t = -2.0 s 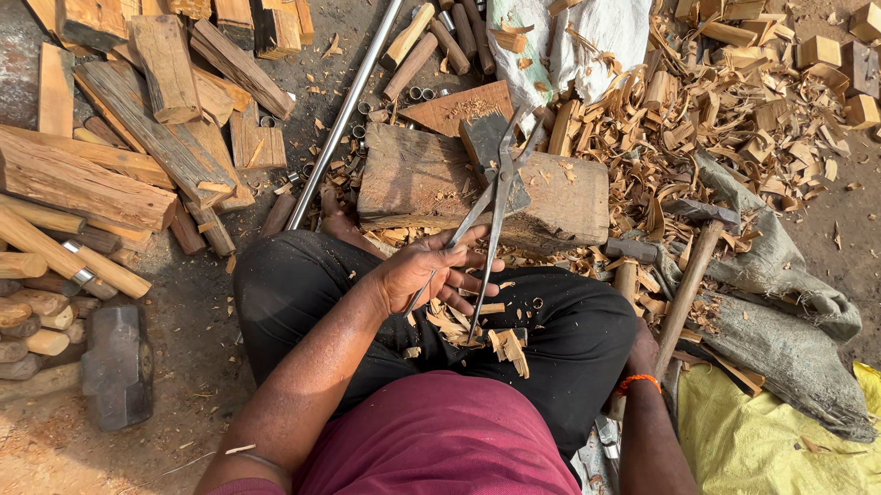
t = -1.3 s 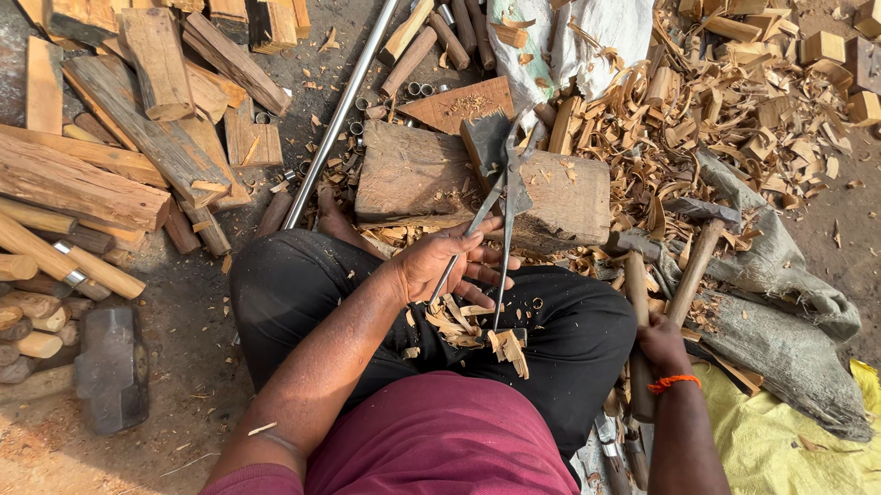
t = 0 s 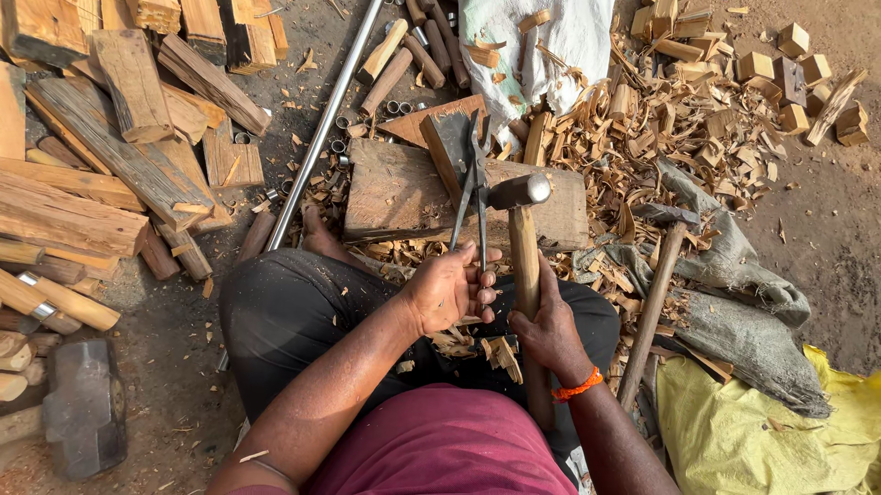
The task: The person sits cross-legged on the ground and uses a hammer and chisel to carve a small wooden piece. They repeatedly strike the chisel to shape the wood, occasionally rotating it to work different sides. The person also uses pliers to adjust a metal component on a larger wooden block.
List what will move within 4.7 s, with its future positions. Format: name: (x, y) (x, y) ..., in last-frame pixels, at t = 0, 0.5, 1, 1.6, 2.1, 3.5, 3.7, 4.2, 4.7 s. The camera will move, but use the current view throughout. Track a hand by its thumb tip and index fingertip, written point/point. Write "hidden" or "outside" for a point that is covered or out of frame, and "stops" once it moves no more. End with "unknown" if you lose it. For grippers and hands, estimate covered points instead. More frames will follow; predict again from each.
long metal pliers: (474, 186) (460, 183) (440, 187) (439, 192) (429, 192) (426, 202) (430, 209) (429, 204) (425, 214)
hammer with thick light wooden handle: (526, 268) (544, 263) (506, 268) (500, 264) (497, 269) (479, 262) (477, 249) (482, 261) (529, 274)
dark wooden block with nail: (453, 154) (459, 161) (444, 175) (423, 176) (403, 183) stops
left hand: (470, 240)/(501, 255) (456, 225)/(486, 245) (431, 217)/(460, 238) (440, 216)/(454, 233) (432, 221)/(458, 222) (426, 247)/(457, 253) (437, 248)/(467, 245) (433, 273)/(432, 233) (437, 273)/(435, 239)
right hand: (515, 316)/(543, 251) (527, 311)/(567, 234) (500, 310)/(514, 237) (499, 310)/(502, 236) (497, 311)/(501, 239) (477, 304)/(483, 234) (470, 303)/(481, 233) (476, 301)/(489, 228) (506, 285)/(534, 240)

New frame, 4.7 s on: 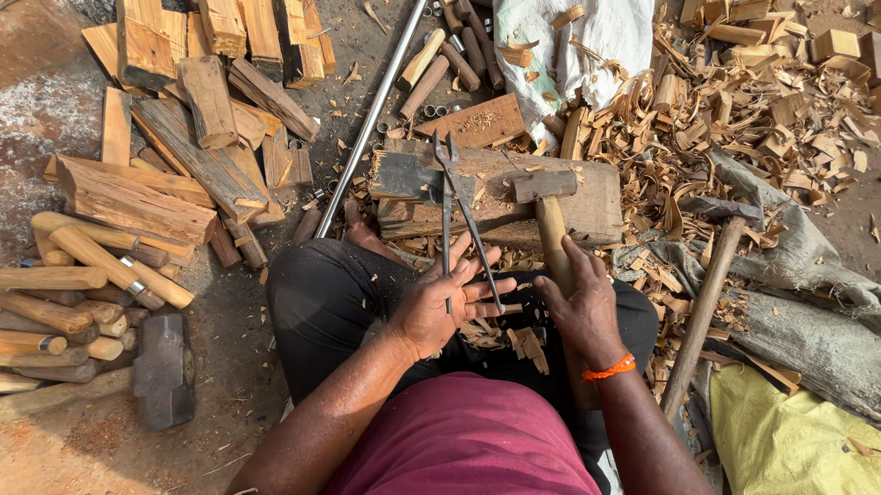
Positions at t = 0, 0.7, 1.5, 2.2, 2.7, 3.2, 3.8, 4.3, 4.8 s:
long metal pliers: (456, 209) (464, 202) (458, 197) (490, 195) (479, 176) (468, 170) (475, 204) (612, 140) (505, 211)
dark wooden block with nail: (421, 180) (421, 180) (433, 190) (456, 192) (460, 179) (450, 163) (454, 188) (575, 168) (486, 191)
left hand: (465, 264)/(467, 234) (419, 313)/(404, 253) (421, 221)/(422, 161) (467, 226)/(459, 184) (465, 206)/(458, 180) (446, 176)/(455, 162) (474, 187)/(461, 175) (488, 243)/(478, 163) (488, 233)/(460, 177)
right hand: (540, 281)/(569, 235) (464, 269)/(443, 241) (457, 274)/(423, 259) (496, 267)/(468, 290) (493, 250)/(464, 276) (467, 239)/(439, 260) (487, 270)/(476, 299) (564, 251)/(546, 270) (519, 289)/(499, 270)

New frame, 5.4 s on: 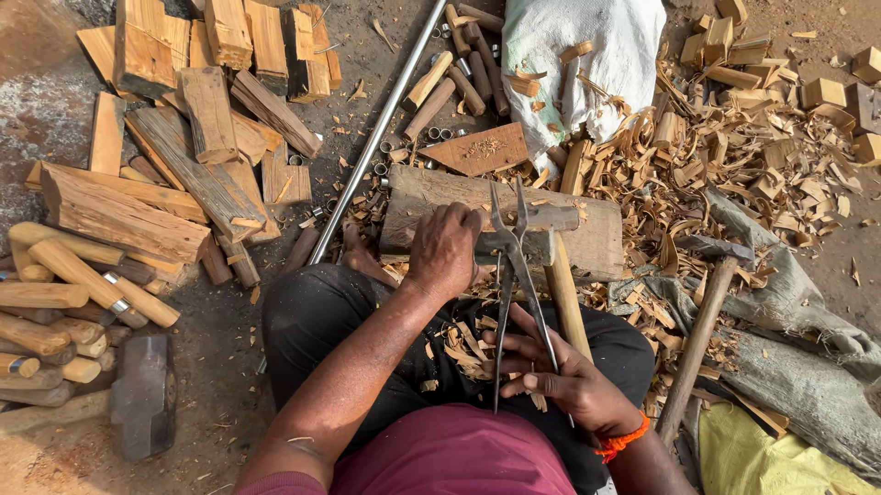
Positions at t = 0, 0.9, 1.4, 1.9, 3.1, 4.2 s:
long metal pliers: (518, 278) (687, 302) (668, 325) (668, 325) (668, 325) hidden
hammer with thick light wooden handle: (567, 300) (567, 300) (569, 315) (577, 308) hidden (658, 322)
dark wooden block with nail: (496, 246) (445, 193) (483, 183) (479, 198) (476, 193) (437, 185)
left hand: (463, 244)/(471, 218) (443, 226)/(455, 137) (493, 195)/(497, 142) (489, 162)/(493, 176) (491, 155)/(494, 175) (438, 142)/(446, 156)
right hand: (527, 380)/(510, 309) (657, 358)/(663, 329) (563, 322)/(590, 279) (548, 325)/(573, 249) (844, 405)/outside (636, 314)/(661, 286)

